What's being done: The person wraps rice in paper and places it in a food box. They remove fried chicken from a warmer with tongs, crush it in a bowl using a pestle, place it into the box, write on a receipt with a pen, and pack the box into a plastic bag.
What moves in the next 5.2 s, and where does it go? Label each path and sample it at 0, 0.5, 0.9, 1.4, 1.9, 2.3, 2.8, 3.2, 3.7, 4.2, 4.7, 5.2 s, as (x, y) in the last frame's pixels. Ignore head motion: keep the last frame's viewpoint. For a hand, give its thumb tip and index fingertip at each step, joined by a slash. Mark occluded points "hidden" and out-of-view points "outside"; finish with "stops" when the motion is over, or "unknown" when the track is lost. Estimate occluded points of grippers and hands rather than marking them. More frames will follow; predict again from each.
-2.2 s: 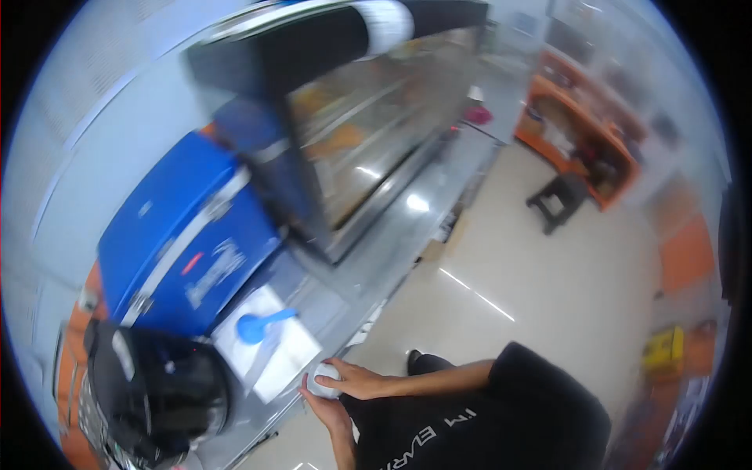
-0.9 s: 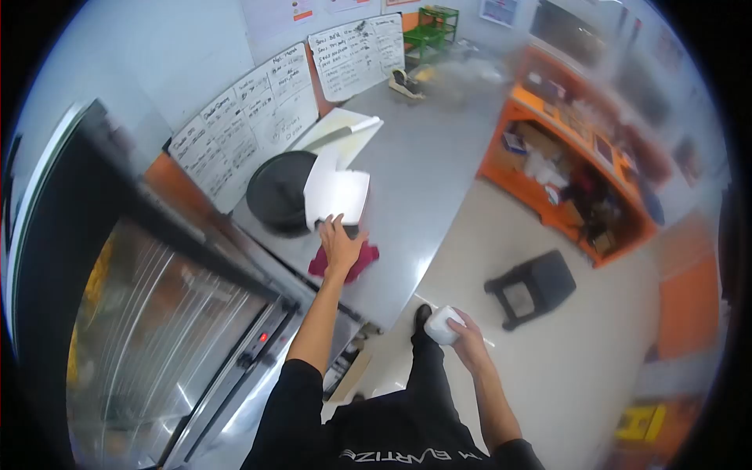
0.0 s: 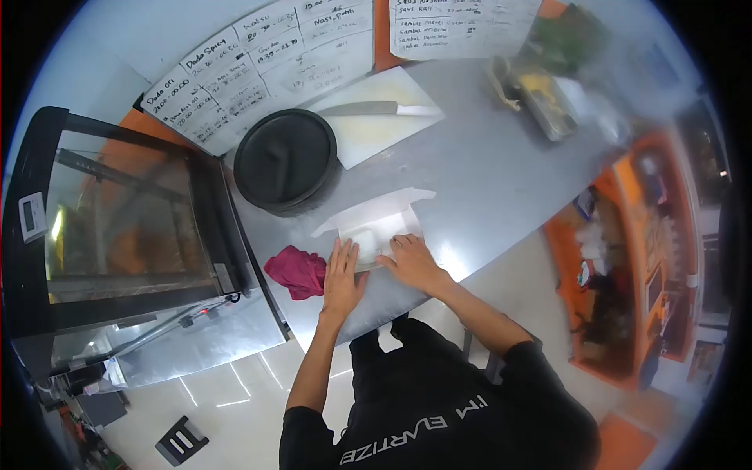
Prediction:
black metal tongs: hidden hidden hidden hidden hidden hidden hidden (150, 450) (154, 422) (82, 393) stops
sliding glass warmer door: (90, 324) (90, 324) (90, 324) (90, 324) (90, 324) (90, 324) (89, 343) (84, 358) stops
left hand: (363, 275)/(356, 245) (368, 271)/(358, 244) (369, 270)/(355, 246) (321, 313)/(309, 295) (128, 404)/(119, 399) (89, 387)/(87, 382) (74, 364)/(72, 362) (183, 455)/(158, 426) (188, 458)/(202, 448) (203, 437)/(203, 428) (120, 417)/(112, 407) unknown
right hand: (380, 261)/(393, 247) (379, 274)/(396, 238) (377, 256)/(402, 241) (394, 284)/(400, 281) unknown

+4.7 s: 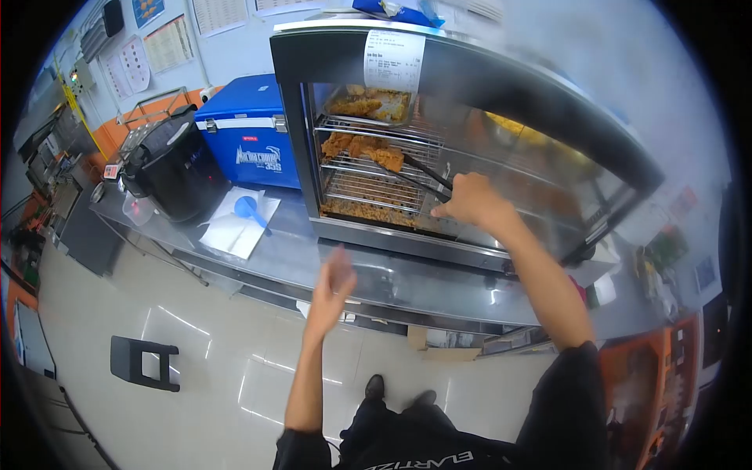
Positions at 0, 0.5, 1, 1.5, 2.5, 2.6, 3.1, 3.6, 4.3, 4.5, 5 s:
black metal tongs: (423, 179) (432, 173) (428, 167) (435, 178) (624, 302) (641, 299) (624, 233) (633, 233) (626, 224) stops
fried chicken piece: (389, 159) (390, 153) (386, 148) (385, 152) (561, 262) (596, 264) (592, 223) (578, 234) stops
white paper receipt: (394, 61) (398, 61) (401, 71) (408, 56) (407, 212) (512, 249) (580, 322) (577, 280) (592, 292) (588, 293) (574, 296)
black stone pestle: (575, 236) (575, 236) (575, 236) (575, 236) (575, 236) (575, 236) (575, 236) (575, 236) (575, 236) (575, 232) (607, 211)
left hand: (353, 278)/(341, 254) (400, 86)/(383, 41) (403, 95)/(395, 46) (399, 53)/(395, 27) (425, 145)/(412, 113) (523, 257)/(507, 219) (579, 333)/(577, 312) (581, 292)/(573, 275) (597, 299)/(588, 293) (592, 300)/(584, 294) (578, 302)/(569, 298)
right hand: (436, 216)/(456, 199) (443, 213)/(462, 203) (433, 204)/(456, 202) (441, 221)/(462, 215) (617, 347)/(622, 336) (635, 337)/(639, 331) (617, 249)/(620, 246) (639, 255)/(640, 241) (594, 231)/(594, 239) (580, 228)/(580, 240) (613, 215)/(612, 206)

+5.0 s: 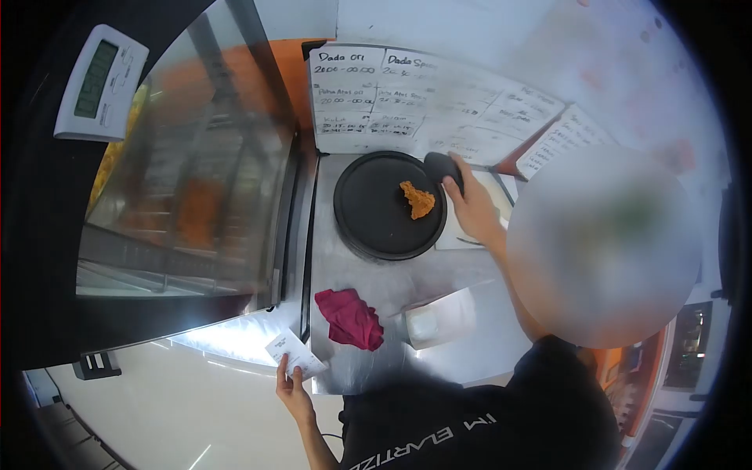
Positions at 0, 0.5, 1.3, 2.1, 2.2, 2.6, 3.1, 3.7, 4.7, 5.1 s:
black metal tongs: (503, 190) (503, 190) (503, 190) (503, 190) (503, 190) (503, 190) (503, 190) (503, 190) (505, 211) (487, 179)
white paper receipt: (295, 354) (305, 338) (306, 340) (326, 343) (323, 345) (322, 358) (323, 363) (336, 363) (361, 340) (368, 345)
black stone pestle: (442, 169) (423, 199) (421, 192) (412, 200) (413, 196) (402, 186) (424, 191) (395, 200) (385, 239) (385, 239)
left hand: (298, 367)/(287, 354) (309, 353)/(300, 339) (307, 356)/(298, 342) (332, 360)/(324, 345) (328, 364)/(320, 349) (325, 374)/(318, 360) (326, 376)/(321, 362) (339, 376)/(333, 362) (377, 357)/(350, 341) (401, 359)/(376, 346)
right hand: (442, 186)/(449, 160) (428, 202)/(428, 183) (424, 204)/(419, 181) (415, 202)/(410, 182) (415, 201)/(410, 182) (405, 193)/(397, 175) (425, 195)/(422, 174) (408, 215)/(399, 192) (539, 253)/(544, 223) (527, 182)/(529, 180)

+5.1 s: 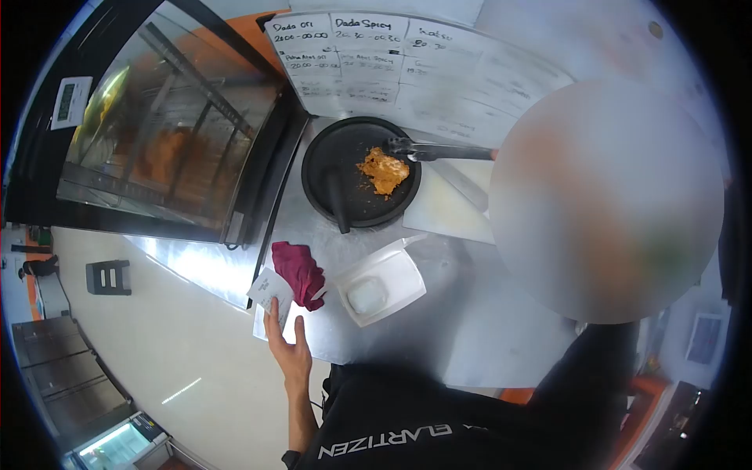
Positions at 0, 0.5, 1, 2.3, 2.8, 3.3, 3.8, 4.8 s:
black metal tongs: (441, 150) (411, 156) (432, 171) (452, 289) (389, 169) (112, 216) stops
fried chicken piece: (383, 170) (377, 176) (396, 170) (234, 202) stops
white paper receipt: (270, 294) (313, 280) (330, 260) (334, 264) (285, 292) (248, 294) (235, 300) (221, 317)
left hand: (301, 320)/(277, 298) (328, 292)/(323, 280) (328, 282)/(329, 272) (328, 283)/(334, 273) (278, 303)/(274, 273) (252, 331)/(232, 277) (231, 337)/(222, 275) (215, 323)/(208, 288)
right hand: (494, 162)/(512, 164) (453, 142)/(485, 146) (505, 173)/(515, 179) (518, 341)/(552, 359) (418, 194)/(438, 176) (383, 181)/(391, 155) (372, 362)/(377, 368) (345, 388)/(346, 383)

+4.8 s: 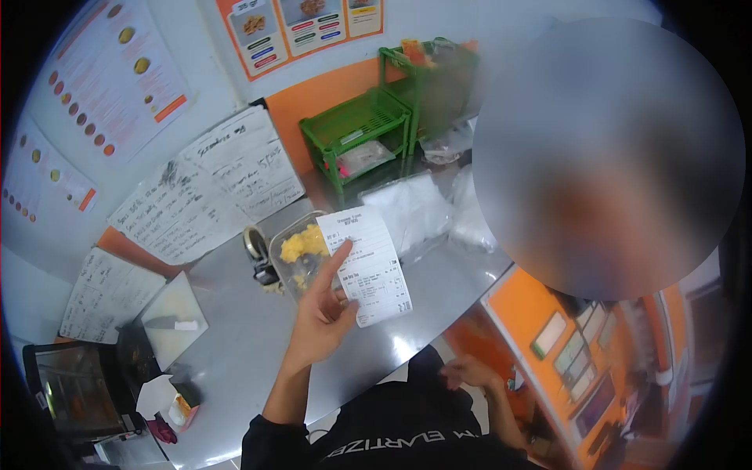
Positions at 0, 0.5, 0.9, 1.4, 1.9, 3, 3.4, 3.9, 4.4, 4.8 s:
paper food box: (174, 405) (174, 405) (174, 405) (174, 405) (174, 405) (174, 405) (174, 405) outside outside outside
white paper receipt: (365, 266) (304, 384) (306, 384) (309, 384) (307, 395) hidden hidden hidden hidden hidden
orange sauce packet: hidden hidden hidden hidden (403, 143) hidden outside stops
left hand: (352, 309)/(344, 247) (299, 419)/(264, 403) unknown
right hand: (444, 375)/(440, 376) (408, 87)/(409, 85) unknown

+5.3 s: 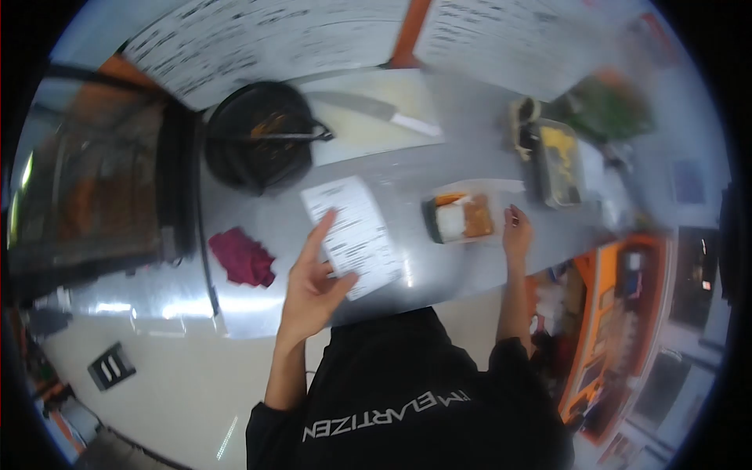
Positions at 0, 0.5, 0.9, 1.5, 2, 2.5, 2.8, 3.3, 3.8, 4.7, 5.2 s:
white paper receipt: (353, 236) (375, 251) (429, 258) (475, 301) (498, 323) (518, 348) (522, 346) (518, 330) (551, 216) (516, 253) (443, 269)
black pen: hidden hidden hidden hidden hidden hidden hidden hidden (581, 196) (603, 220) (529, 274)
left hand: (353, 278)/(332, 215) (375, 270)/(364, 236) (434, 267)/(419, 239) unknown
right hand: (509, 210)/(508, 212) (494, 284)/(491, 287) (501, 336)/(487, 332) unknown

